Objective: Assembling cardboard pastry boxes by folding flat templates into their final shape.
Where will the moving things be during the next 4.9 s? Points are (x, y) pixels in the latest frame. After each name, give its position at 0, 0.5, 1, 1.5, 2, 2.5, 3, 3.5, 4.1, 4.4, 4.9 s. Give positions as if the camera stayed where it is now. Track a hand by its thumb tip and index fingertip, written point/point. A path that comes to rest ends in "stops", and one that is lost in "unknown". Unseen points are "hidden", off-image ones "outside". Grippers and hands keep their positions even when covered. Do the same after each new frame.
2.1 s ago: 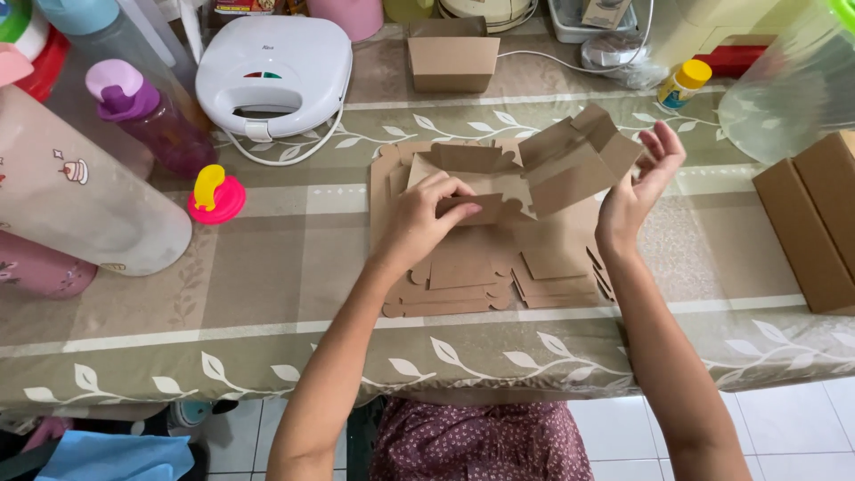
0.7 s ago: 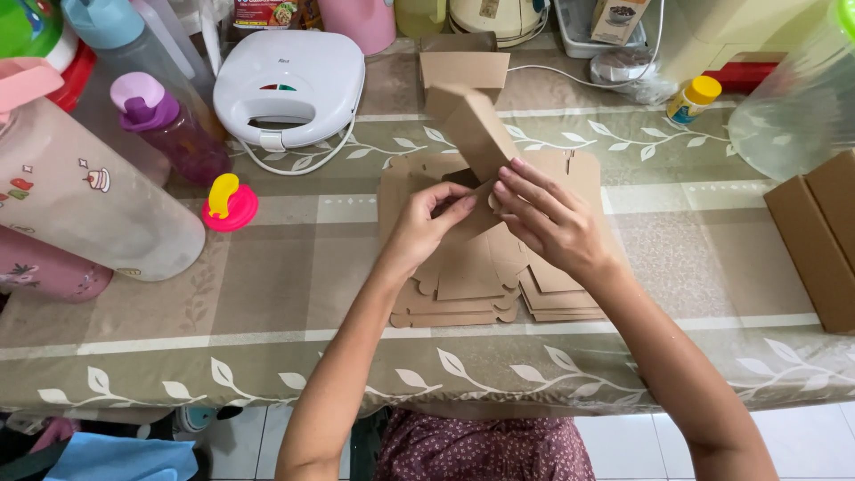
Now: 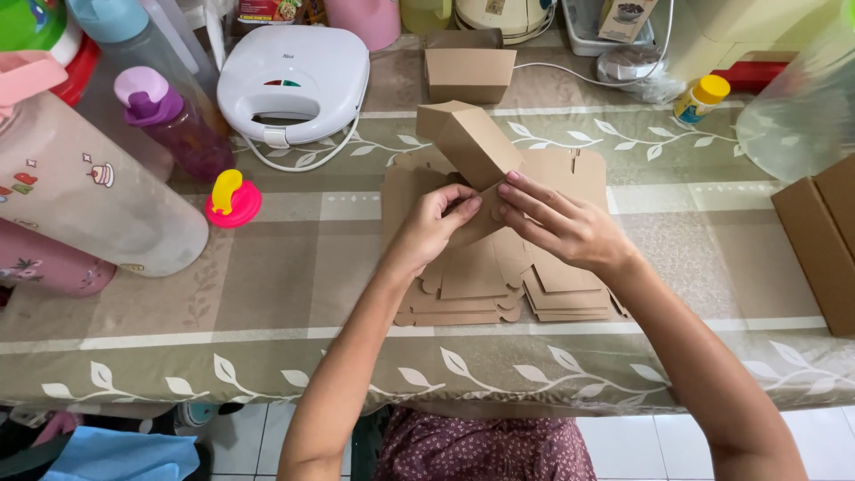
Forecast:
brown cardboard pastry box: (470, 167) (470, 171) (469, 169) (442, 164) (446, 158) (453, 152) (455, 141) (448, 148) (476, 183) (480, 185) (473, 183)
left hand: (481, 200)/(488, 199) (479, 193)/(488, 182) (482, 196)/(489, 187) (457, 175)/(448, 158) (467, 178)/(452, 170) (472, 182)/(463, 180) (480, 192)/(469, 190) (487, 199)/(478, 198) (498, 204)/(499, 195) (503, 211)/(502, 199) (515, 220)/(501, 196)
right hand: (507, 212)/(500, 209) (517, 205)/(510, 203) (508, 202)/(510, 204) (461, 230)/(489, 184) (498, 225)/(489, 191) (497, 203)/(510, 203) (501, 206)/(516, 208) (506, 203)/(517, 201) (501, 231)/(502, 159) (503, 237)/(504, 157) (507, 213)/(510, 160)

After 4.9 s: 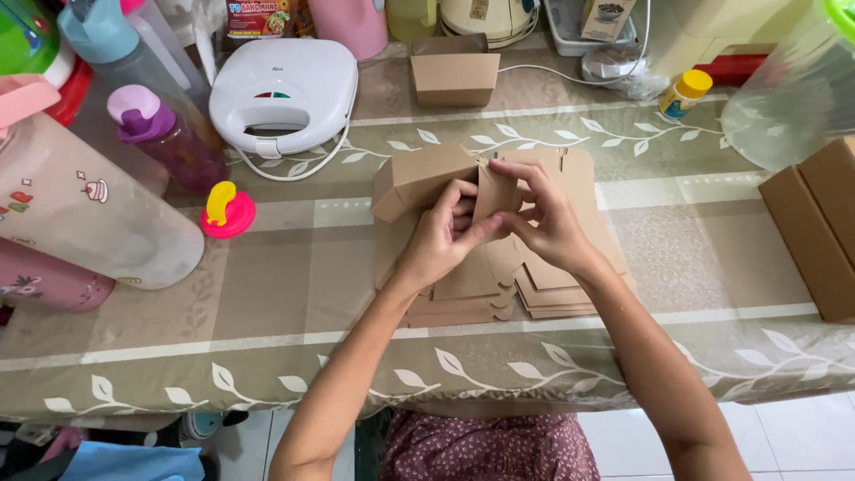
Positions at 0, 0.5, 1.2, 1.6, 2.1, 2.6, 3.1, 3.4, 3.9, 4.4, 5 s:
brown cardboard pastry box: (461, 184) (467, 184) (467, 181) (474, 164) (455, 190) (425, 187) (432, 190) (454, 173) (459, 181) stops
left hand: (503, 219)/(489, 196) (503, 254)/(494, 179) (490, 231)/(505, 207) (485, 223)/(483, 159) (492, 218)/(480, 217) (481, 212)/(474, 209) (487, 215)/(480, 213) (483, 211)/(473, 208) (479, 205)/(468, 209) (481, 206)/(466, 208) (484, 212)/(470, 213)
right hand: (496, 213)/(496, 160) (490, 241)/(506, 152) (493, 225)/(504, 179) (550, 177)/(553, 142) (551, 151)/(550, 138) (485, 201)/(496, 191) (492, 205)/(514, 180) (496, 198)/(525, 184) (497, 201)/(522, 190) (489, 205)/(520, 193) (495, 202)/(530, 192)

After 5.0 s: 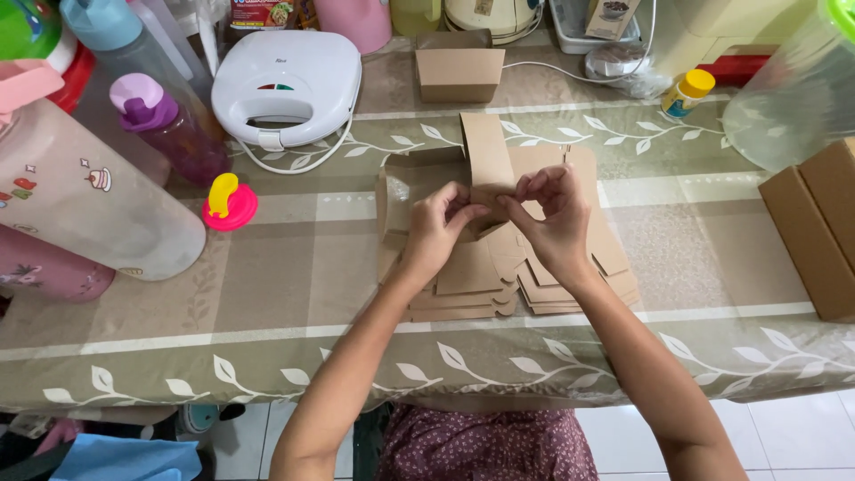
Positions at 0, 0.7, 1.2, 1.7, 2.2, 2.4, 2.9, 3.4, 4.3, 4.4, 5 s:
brown cardboard pastry box: (462, 176) (458, 172) (457, 175) (433, 190) (426, 176) (427, 167) (440, 168) (438, 167) (442, 171) (442, 172) (448, 176)
left hand: (488, 209)/(473, 209) (485, 200)/(479, 189) (482, 200)/(476, 192) (484, 213)/(484, 215) (467, 192)/(460, 196) (450, 179)/(445, 187) (467, 190)/(456, 182) (470, 190)/(459, 194) (487, 217)/(460, 210) (487, 215)/(459, 212) (488, 221)/(463, 229)
right hand: (499, 199)/(535, 189) (508, 188)/(513, 185) (502, 193)/(524, 173) (499, 195)/(494, 193) (489, 203)/(500, 193) (470, 217)/(482, 195) (486, 205)/(501, 204) (484, 207)/(500, 202) (481, 211)/(476, 172) (480, 213)/(472, 175) (484, 219)/(477, 189)

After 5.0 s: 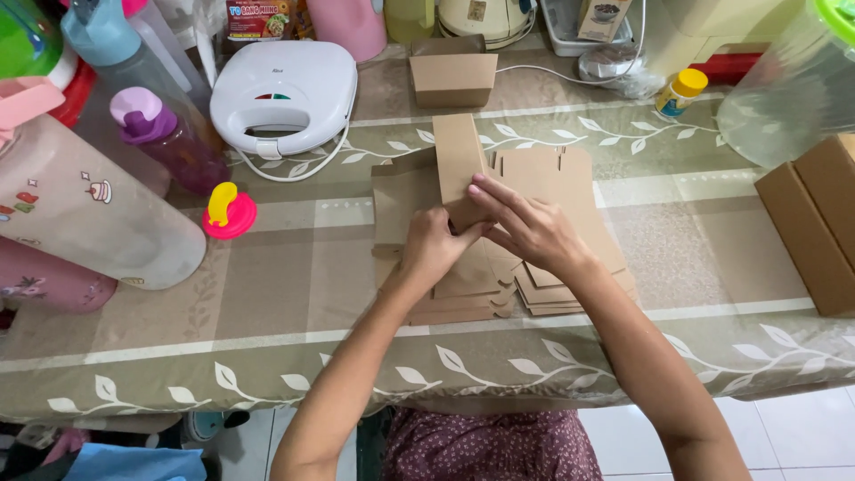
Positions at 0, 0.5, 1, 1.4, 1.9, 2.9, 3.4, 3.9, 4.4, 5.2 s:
brown cardboard pastry box: (444, 180) (486, 163) (479, 161) (489, 162) (492, 162) (489, 161) (483, 161) (494, 161) (497, 163) (480, 185)
left hand: (485, 223)/(460, 232) (455, 187)/(428, 162) (451, 191)/(447, 189) (461, 196)/(460, 191) (465, 207)/(480, 180) (472, 215)/(475, 204) (468, 225)/(473, 218) (478, 251)/(469, 229) (471, 242)/(467, 233) (483, 222)/(474, 208)
right hand: (480, 222)/(472, 192) (524, 195)/(537, 143) (500, 208)/(506, 160) (487, 211)/(489, 209) (491, 209)/(490, 217) (483, 221)/(487, 225) (484, 227)/(487, 214) (481, 227)/(479, 234) (479, 215)/(482, 227) (522, 237)/(512, 237)

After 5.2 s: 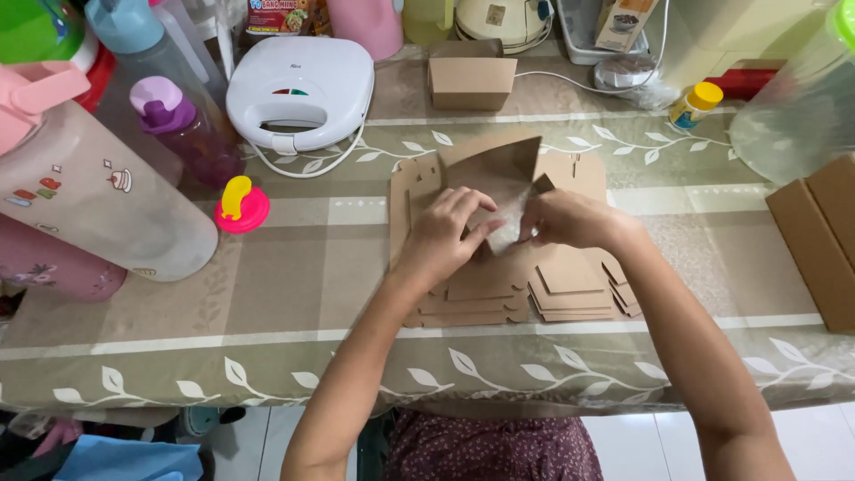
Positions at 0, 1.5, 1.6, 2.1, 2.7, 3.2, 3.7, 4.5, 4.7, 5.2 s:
brown cardboard pastry box: (497, 190) (496, 175) stops
left hand: (501, 226)/(492, 212) (513, 234)/(502, 240) (512, 235)/(501, 240) (512, 236)/(505, 241) (507, 229)/(505, 237) (512, 234)/(509, 240) (512, 234)/(515, 238) (512, 233)/(510, 237) (509, 229)/(501, 236) (497, 230)/(496, 231)
right hand: (535, 243)/(525, 242) (518, 227)/(510, 222) (516, 228)/(512, 222) (517, 229)/(512, 223) (516, 226)/(512, 221) (517, 228)/(514, 224) (522, 224)/(518, 223) (520, 228)/(521, 226) (516, 227)/(516, 226) (511, 232)/(509, 231)

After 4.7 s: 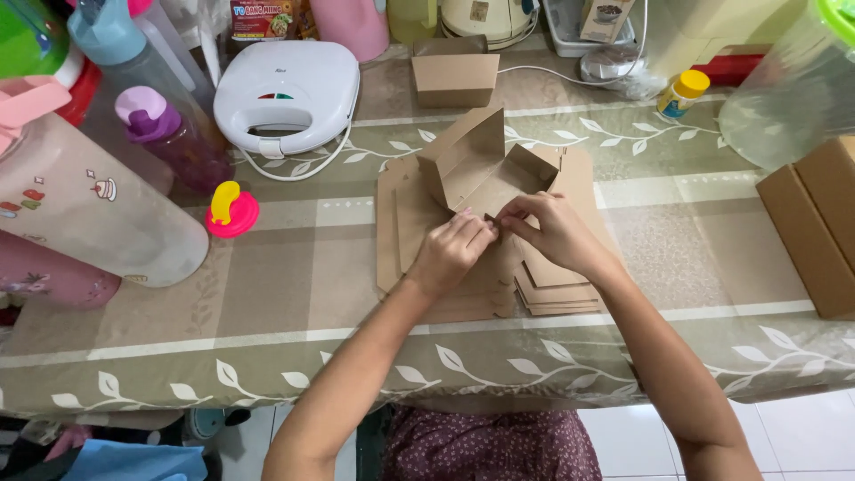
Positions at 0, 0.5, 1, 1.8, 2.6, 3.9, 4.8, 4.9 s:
brown cardboard pastry box: (488, 174) (487, 173) (483, 167) (413, 184) (484, 181) (481, 204) (552, 96) (574, 88)
left hand: (494, 226)/(487, 234) (483, 227)/(483, 229) (488, 252)/(486, 237) (466, 201)/(452, 209) (433, 176)/(422, 162) (432, 190)/(428, 197) (486, 61)/(486, 68) (477, 43)/(487, 47)
right hand: (502, 224)/(502, 223) (500, 229)/(498, 228) (497, 236)/(501, 230) (459, 239)/(476, 166) (531, 182)/(530, 153) (522, 189)/(542, 156) (547, 172)/(546, 170) (561, 163)/(560, 166)

